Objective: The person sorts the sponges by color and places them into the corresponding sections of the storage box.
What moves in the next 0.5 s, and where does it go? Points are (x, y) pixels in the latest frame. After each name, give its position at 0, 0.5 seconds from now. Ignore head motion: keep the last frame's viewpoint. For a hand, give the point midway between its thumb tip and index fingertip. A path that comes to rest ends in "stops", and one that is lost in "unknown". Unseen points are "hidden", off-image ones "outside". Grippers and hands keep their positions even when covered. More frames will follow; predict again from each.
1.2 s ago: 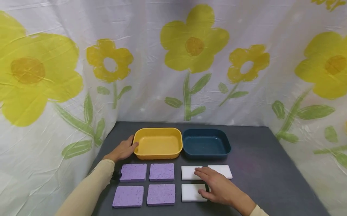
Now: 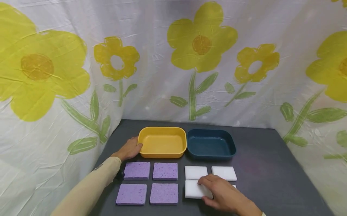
white rectangular sponge: (197, 188) (190, 157)
right hand: (197, 190) (189, 159)

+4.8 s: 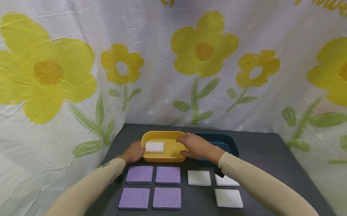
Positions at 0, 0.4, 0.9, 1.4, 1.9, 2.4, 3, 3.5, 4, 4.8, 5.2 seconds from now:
white rectangular sponge: (199, 178) (199, 178) (199, 178) (199, 178) (197, 178) (197, 177) (196, 173) (193, 169) (187, 157) (170, 143) (164, 141)
right hand: (175, 147) (182, 153) (188, 167) (192, 177) (194, 181) (194, 180) (193, 176) (192, 171) (185, 159) (168, 146) (162, 143)

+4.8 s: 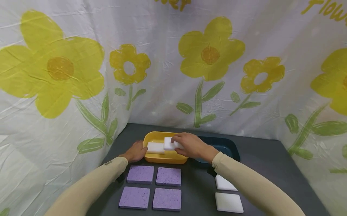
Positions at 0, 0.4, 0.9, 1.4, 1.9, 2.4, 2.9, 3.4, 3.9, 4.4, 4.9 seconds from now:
white rectangular sponge: (174, 143) (169, 141) (162, 140) (160, 142) (158, 144) stops
right hand: (171, 147) (165, 143) (158, 142) (157, 144) (155, 145) (153, 146) (153, 145) (162, 144) (169, 148) (178, 154) (190, 162)

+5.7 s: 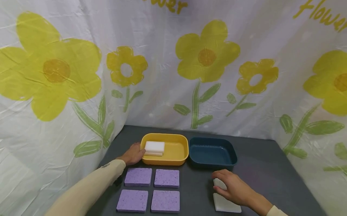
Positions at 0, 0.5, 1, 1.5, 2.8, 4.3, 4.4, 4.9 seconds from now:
white rectangular sponge: (227, 203) (227, 203) (224, 200) (224, 201) (211, 168) (178, 145) (177, 145) (174, 147)
right hand: (209, 182) (217, 198) (218, 205) (220, 206) (207, 172) (174, 146) (172, 147) (169, 147)

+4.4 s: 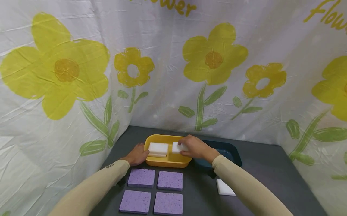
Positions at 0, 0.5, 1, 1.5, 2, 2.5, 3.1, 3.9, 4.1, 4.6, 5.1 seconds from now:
white rectangular sponge: (182, 148) (179, 149) (177, 151) stops
right hand: (177, 149) (173, 149) (172, 151) (172, 153) (171, 153) (174, 152) (182, 151) (195, 159) (197, 162) (205, 178) (219, 191)

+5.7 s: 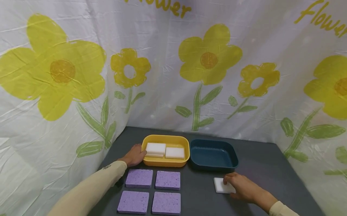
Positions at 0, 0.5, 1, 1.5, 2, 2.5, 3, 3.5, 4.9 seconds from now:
white rectangular sponge: (226, 185) (225, 185) (222, 183) (217, 177) (210, 166) (197, 155) (184, 147) (178, 148) (175, 152)
right hand: (223, 190) (222, 189) (218, 186) (213, 180) (208, 169) (194, 157) (181, 150) (174, 150) (172, 154)

